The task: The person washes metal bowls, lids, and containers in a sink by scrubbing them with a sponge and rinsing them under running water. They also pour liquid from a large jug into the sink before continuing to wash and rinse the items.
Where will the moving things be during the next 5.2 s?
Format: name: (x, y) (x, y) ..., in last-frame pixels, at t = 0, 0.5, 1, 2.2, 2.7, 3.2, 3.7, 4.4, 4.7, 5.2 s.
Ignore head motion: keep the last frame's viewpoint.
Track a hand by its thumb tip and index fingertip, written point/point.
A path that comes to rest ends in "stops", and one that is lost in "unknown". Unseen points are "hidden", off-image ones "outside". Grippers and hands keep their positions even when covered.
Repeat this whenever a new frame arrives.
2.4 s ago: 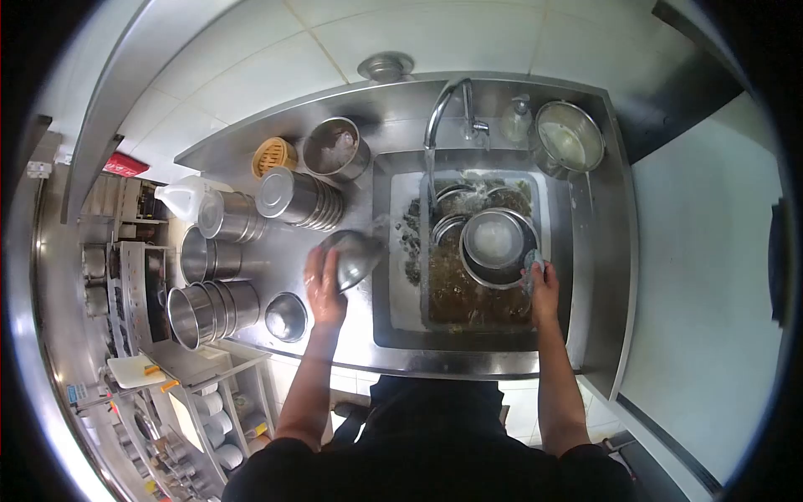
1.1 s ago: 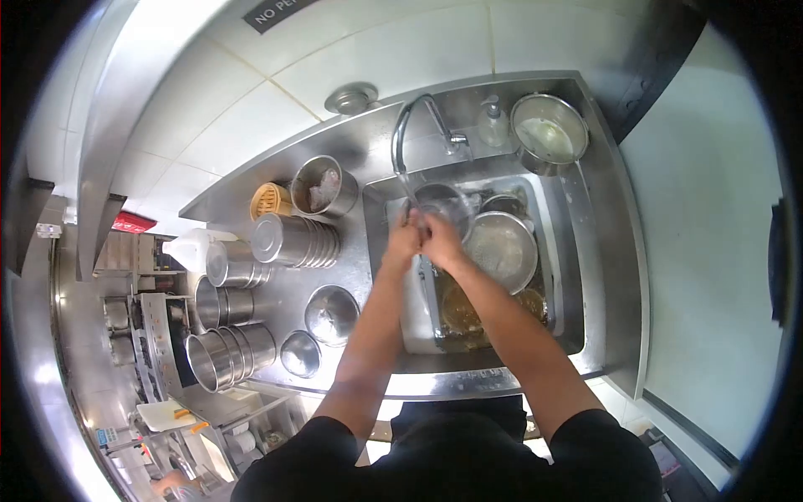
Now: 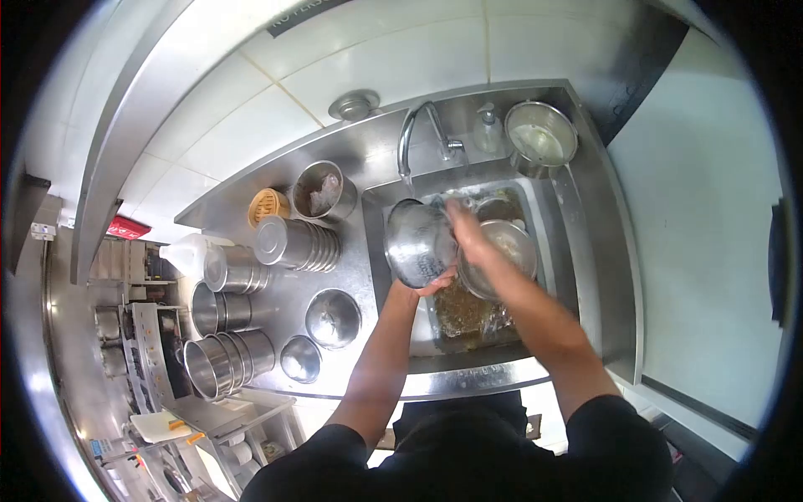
medium steel bowl: (419, 243) (420, 230) (412, 208) (420, 228) (368, 268) (316, 309) (296, 303) stops
large steel mixing bowl: (501, 257) (501, 257) (501, 257) (501, 257) (501, 257) (501, 257) (500, 252) (458, 225) (426, 228) (449, 234)
blue sponge: (444, 205) (423, 192) (467, 225) (520, 272) (513, 278) (504, 269) (514, 279) (447, 201) (435, 260) (466, 219)
left hand: (430, 238)/(448, 247) (436, 232)/(447, 241) (435, 199)/(454, 201) (392, 227)/(389, 213) (348, 303)/(339, 265) (334, 336)/(324, 314) (481, 265)/(462, 258) (420, 225)/(412, 212) (392, 220)/(387, 215) (412, 229)/(403, 225)
right hand: (445, 208)/(438, 206) (423, 203)/(424, 192) (475, 232)/(468, 215) (524, 274)/(524, 266) (516, 279)/(515, 271) (505, 271)/(506, 261) (516, 278)/(518, 276) (450, 204)/(458, 196) (447, 264)/(443, 256) (476, 238)/(468, 227)

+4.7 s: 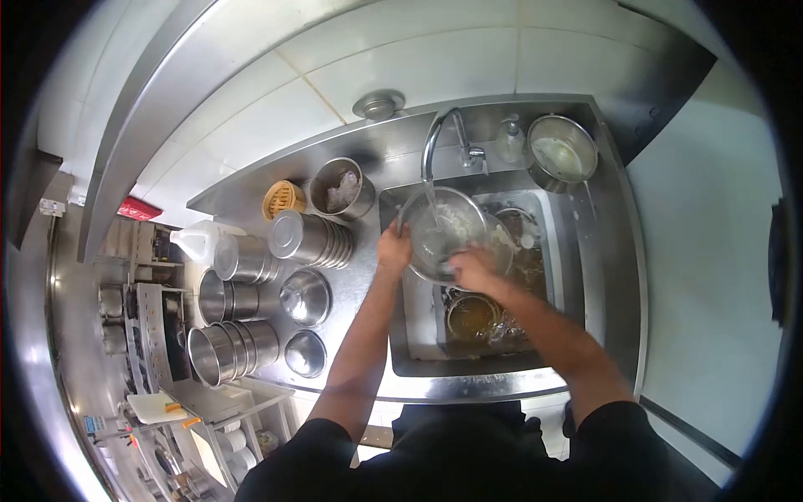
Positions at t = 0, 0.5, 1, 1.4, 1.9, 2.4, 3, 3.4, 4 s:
large steel mixing bowl: (443, 235) (464, 242) (464, 215) (462, 225) (460, 228) (449, 303) (435, 298) (437, 307) (437, 311)
blue sponge: (448, 266) (483, 228) (524, 181) (549, 149) (562, 156) (443, 223) (432, 216) (435, 217) (448, 206)
small steel saucepan: (560, 152) (560, 152) (560, 152) (560, 152) (560, 152) (444, 214) (430, 209) (436, 213) (447, 205)
left hand: (409, 224)/(404, 218) (428, 234)/(419, 228) (426, 217)/(421, 203) (435, 245)/(438, 239) (431, 251)/(425, 248) (416, 324)/(413, 322) (404, 322)/(400, 316) (406, 330)/(404, 317) (409, 333)/(407, 323)
right hand: (460, 271)/(456, 263) (490, 247)/(484, 236) (533, 186)/(536, 187) (557, 156)/(557, 150) (574, 174)/(585, 174) (472, 227)/(479, 225) (457, 225)/(466, 222) (459, 228)/(470, 228) (470, 224)/(481, 230)

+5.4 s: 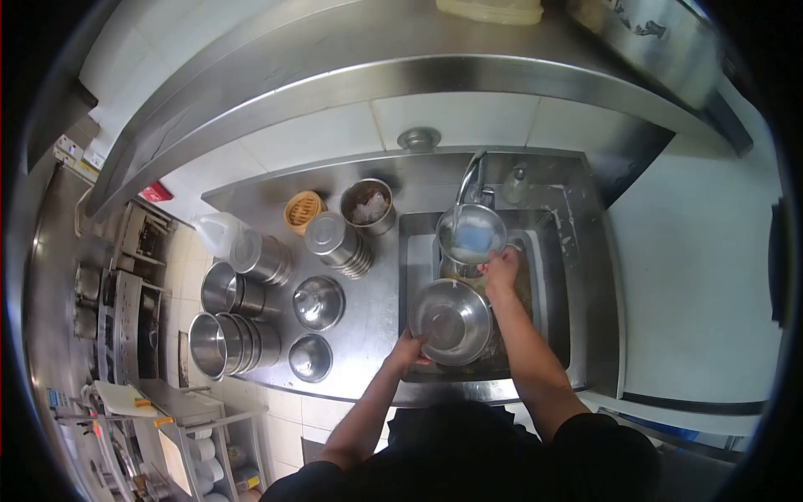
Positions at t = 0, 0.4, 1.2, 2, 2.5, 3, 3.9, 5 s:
large steel mixing bowl: (450, 323) (450, 322) (454, 315) (472, 277) stops
blue sponge: (473, 237) (470, 238) (468, 238) (483, 235) (482, 240) (562, 200) (557, 199) hidden
small steel saucepan: (470, 236) (470, 236) (467, 236) (487, 234) (485, 242) (559, 200) (554, 196) (554, 196)
large white plastic jug: (218, 235) (218, 235) (218, 235) (218, 235) (232, 225) (233, 225) (370, 270) (635, 193)
small jug cap: (196, 222) (196, 222) (196, 222) (196, 222) hidden hidden (335, 227) hidden
left hand: (427, 336)/(423, 329) (428, 335)/(424, 328) (435, 326)/(430, 320) (267, 260)/(271, 260) (223, 204)/(221, 212) (204, 201)/(211, 204) (374, 271)/(384, 269) (385, 361)/(387, 347)
right hand: (489, 249)/(497, 254) (489, 251)/(496, 254) (488, 250)/(496, 254) (505, 248)/(510, 247) (508, 262)/(517, 263) (568, 216)/(573, 222) (386, 302)/(389, 271) (577, 191)/(579, 182)

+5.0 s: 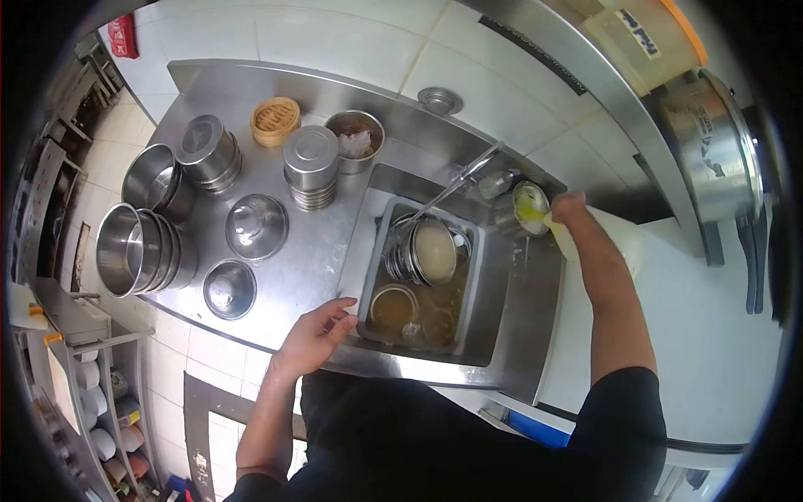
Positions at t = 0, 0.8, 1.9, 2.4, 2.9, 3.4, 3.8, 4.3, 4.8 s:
large white plastic jug: (607, 243) (603, 233) (437, 232) (435, 236) (420, 242) (418, 239) (478, 292) (565, 264) (612, 229)
left hand: (354, 321)/(354, 304) (343, 306)/(343, 292) (353, 319)/(350, 302) (351, 323)/(348, 303) (352, 321)/(350, 305) (353, 319)/(351, 302) (345, 310)/(345, 295) (345, 306)/(343, 293) (328, 307)/(328, 294)
right hand: (558, 217)/(561, 210) (552, 218)/(552, 210) (454, 210)/(463, 218) (459, 209)/(460, 212) (453, 212)/(452, 222) (448, 211)/(448, 222) (501, 246)/(510, 258) (547, 230)/(556, 219) (559, 210)/(560, 204)

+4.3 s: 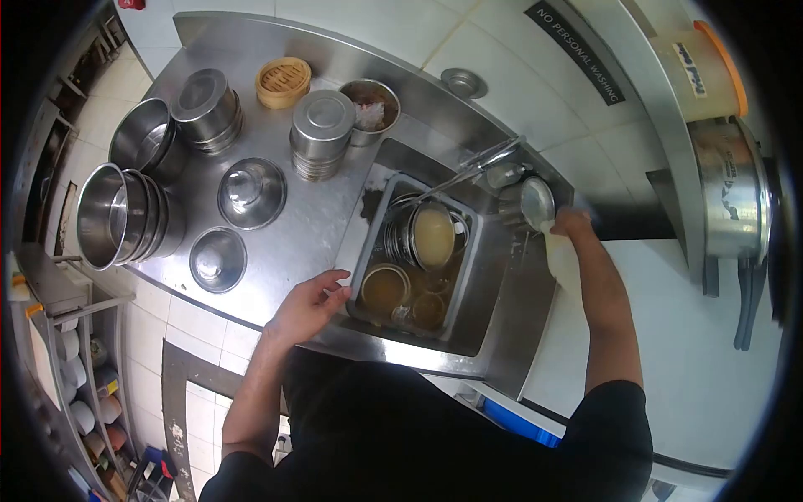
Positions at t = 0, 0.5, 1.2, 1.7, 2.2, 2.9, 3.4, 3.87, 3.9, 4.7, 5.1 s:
large white plastic jug: (566, 266) (616, 240) (624, 233) (558, 265) (359, 365) (243, 348) (279, 283) hidden hidden hidden hidden
left hand: (349, 291)/(346, 276) (329, 290)/(328, 275) (304, 291)/(305, 276) (324, 353)/(319, 334) (326, 416)/(309, 387) (235, 397)/(230, 396) (261, 403)/(261, 403) (235, 379)/(233, 374) (230, 376)/(228, 370) (414, 249)/(396, 228) (414, 233)/(407, 229)
right hand: (552, 230)/(562, 220) (567, 212)/(568, 206) (568, 198)/(572, 198) (569, 210)/(576, 212) (392, 362)/(402, 354) (250, 348)/(255, 342) (283, 296)/(289, 290) (236, 363)/(230, 357) (229, 368)/(221, 361) (530, 205)/(533, 187) (557, 229)/(556, 222)

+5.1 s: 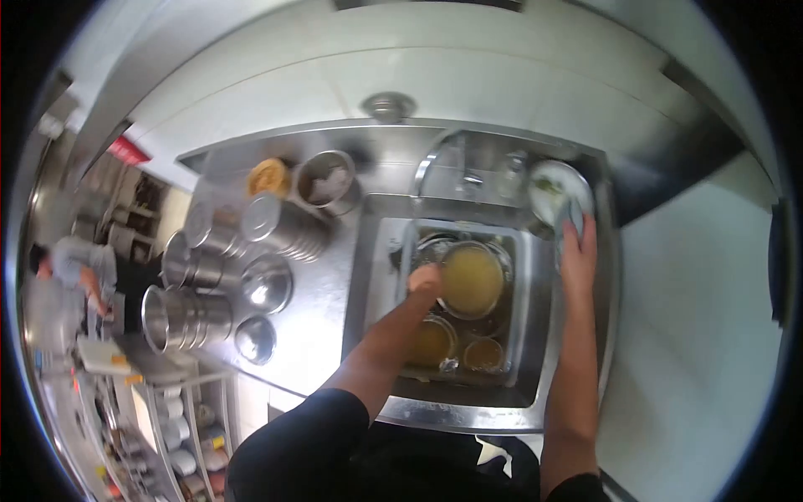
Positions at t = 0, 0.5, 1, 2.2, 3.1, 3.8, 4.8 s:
large steel mixing bowl: (470, 279) (446, 249) (452, 263) (448, 283) (446, 246) (419, 257) (420, 249)
blue sponge: (573, 218) (429, 229) (413, 234) (461, 242) (408, 265) (439, 294) (544, 200)
left hand: (439, 278)/(433, 276) (406, 245)/(397, 229) (411, 248)/(407, 252) (414, 256)/(416, 247) (402, 247)/(408, 245) (401, 274)/(396, 279) (444, 278)/(447, 290)
right hand: (570, 222)/(574, 211) (426, 226)/(437, 220) (419, 245)/(426, 230) (473, 250)/(468, 239) (410, 280)/(413, 267) (433, 302)/(444, 294) (536, 206)/(540, 190)

